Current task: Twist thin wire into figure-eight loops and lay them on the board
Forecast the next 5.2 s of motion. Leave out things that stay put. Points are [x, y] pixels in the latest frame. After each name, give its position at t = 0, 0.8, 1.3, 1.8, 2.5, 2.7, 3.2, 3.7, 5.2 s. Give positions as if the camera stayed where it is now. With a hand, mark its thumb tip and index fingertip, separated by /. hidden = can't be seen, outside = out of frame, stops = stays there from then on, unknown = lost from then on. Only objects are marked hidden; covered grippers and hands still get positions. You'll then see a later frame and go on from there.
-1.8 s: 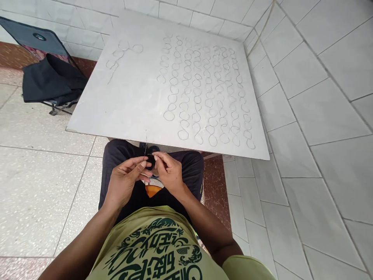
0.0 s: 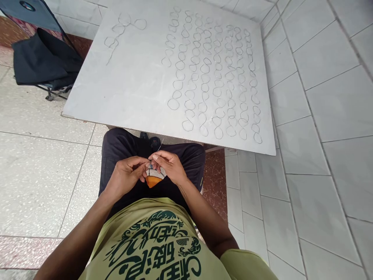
thin wire piece: [153, 157] [149, 171] [148, 173] [147, 180] [146, 171] [146, 173] [146, 175] [148, 158] [155, 159]
left hand: [149, 165]/[153, 165] [149, 172]/[150, 180] [146, 173]/[151, 179] [146, 181]/[152, 186] [142, 175]/[145, 181] [143, 177]/[145, 183] [145, 177]/[144, 185] [147, 165]/[151, 167] [155, 164]/[153, 168]
right hand: [153, 156]/[149, 158] [158, 163]/[154, 169] [157, 163]/[153, 169] [156, 168]/[155, 177] [154, 163]/[153, 161] [154, 164]/[148, 159] [155, 165]/[145, 164] [151, 166]/[153, 170] [158, 162]/[152, 166]

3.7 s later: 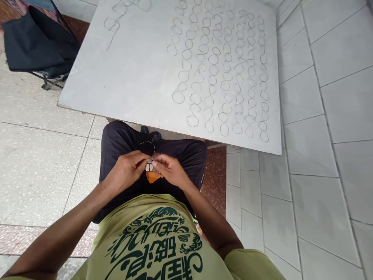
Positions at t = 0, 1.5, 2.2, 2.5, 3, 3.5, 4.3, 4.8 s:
thin wire piece: [149, 153] [157, 155] [160, 151] [159, 152] [159, 154] [157, 155] [158, 157] [154, 159]
left hand: [148, 160]/[152, 162] [156, 160]/[155, 164] [157, 165]/[152, 170] [155, 163]/[152, 169] [156, 167]/[154, 172] [156, 165]/[155, 169] [158, 156]/[156, 159] [153, 154]/[154, 156]
right hand: [153, 162]/[154, 166] [159, 158]/[154, 162] [166, 153]/[160, 158] [167, 153]/[161, 159] [167, 151]/[167, 162] [167, 152]/[172, 164] [166, 155]/[162, 161] [155, 166]/[155, 170]

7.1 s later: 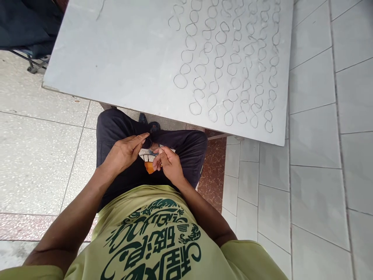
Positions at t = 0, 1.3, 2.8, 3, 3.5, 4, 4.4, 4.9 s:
thin wire piece: [152, 143] [150, 147] [151, 151] [150, 151] [147, 150] [146, 148] stops
left hand: [144, 145]/[151, 134] [145, 147]/[147, 144] [152, 151]/[152, 151] [152, 151]/[151, 152] [149, 152]/[148, 152] [148, 150]/[149, 152] [153, 152]/[153, 150] [152, 151]/[152, 151]
right hand: [160, 149]/[155, 154] [159, 148]/[155, 153] [156, 151]/[152, 157] [155, 152]/[151, 157] [154, 155]/[149, 154] [153, 153]/[152, 155] stops

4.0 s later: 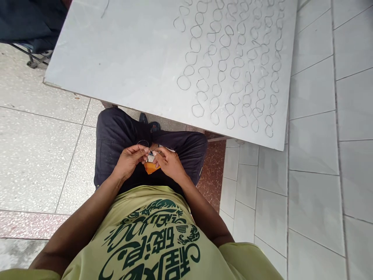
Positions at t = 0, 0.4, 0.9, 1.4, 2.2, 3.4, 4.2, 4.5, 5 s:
thin wire piece: [146, 149] [150, 147] [147, 146] [144, 127] [170, 39] [173, 42] stops
thin wire piece: [106, 7] [106, 7] [106, 7] [106, 7] [106, 7] outside [124, 32] [118, 30] [157, 121]
left hand: [149, 150]/[149, 152] [153, 152]/[153, 151] [153, 152]/[153, 151] [142, 137]/[144, 130] [163, 49]/[162, 53] [119, 30]/[109, 15] [129, 56]/[128, 52] [116, 49]/[118, 58] [144, 117]/[144, 120]
right hand: [153, 154]/[152, 155] [155, 152]/[154, 159] [154, 151]/[153, 160] [164, 151]/[160, 159] [187, 149]/[183, 148] [185, 150]/[181, 149] [183, 150]/[181, 150] [183, 150]/[180, 150] [166, 136]/[162, 131]

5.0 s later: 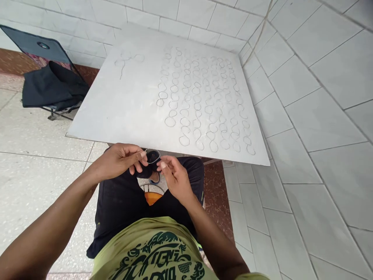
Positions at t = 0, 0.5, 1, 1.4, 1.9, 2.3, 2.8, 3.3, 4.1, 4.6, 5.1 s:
thin wire piece: [152, 156] [147, 157] [140, 165] [137, 169] [145, 162] [144, 166] [144, 167] [142, 169] [140, 170] [139, 174] [144, 178]
left hand: [143, 154]/[143, 155] [117, 150]/[127, 155] [142, 166]/[147, 160] [137, 167]/[147, 169] [142, 174]/[147, 170] [142, 174]/[146, 172] [144, 175]/[146, 172] [145, 175]/[147, 172] [143, 176]/[146, 173] [143, 177]/[147, 178] [149, 186]/[150, 185]
right hand: [162, 166]/[159, 162] [164, 161]/[156, 168] [153, 168]/[147, 178] [149, 174]/[147, 185] [153, 170]/[150, 180] [152, 174]/[150, 183] [153, 174]/[152, 185] [151, 177]/[151, 187] [149, 179]/[148, 189] [144, 184]/[145, 194] [157, 179]/[155, 183]

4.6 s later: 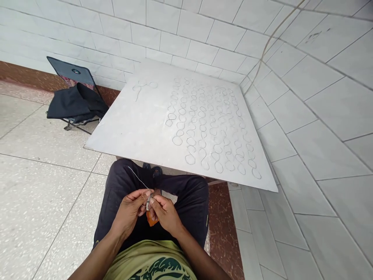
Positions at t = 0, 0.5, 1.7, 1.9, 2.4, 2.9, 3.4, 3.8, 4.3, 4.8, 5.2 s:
thin wire piece: [146, 187] [152, 191] [173, 205] [172, 203] [167, 196] [167, 198] [157, 202] [152, 194] [150, 181] [162, 178] [159, 174]
left hand: [150, 191]/[153, 192] [156, 201]/[156, 200] [156, 215]/[157, 230] [154, 213]/[156, 231] [146, 209]/[153, 225] [146, 198]/[148, 231] [144, 205]/[148, 232] [141, 204]/[151, 223] [140, 190]/[155, 203] [151, 180]/[158, 178] [161, 177]/[162, 178]
right hand: [150, 199]/[150, 209] [164, 194]/[161, 198] [175, 207]/[170, 212] [176, 202]/[171, 206] [171, 195]/[167, 200] [166, 208]/[166, 202] [156, 200]/[161, 194] [150, 195]/[155, 189] [153, 185]/[151, 185] [163, 183]/[162, 186] [165, 182]/[164, 185]

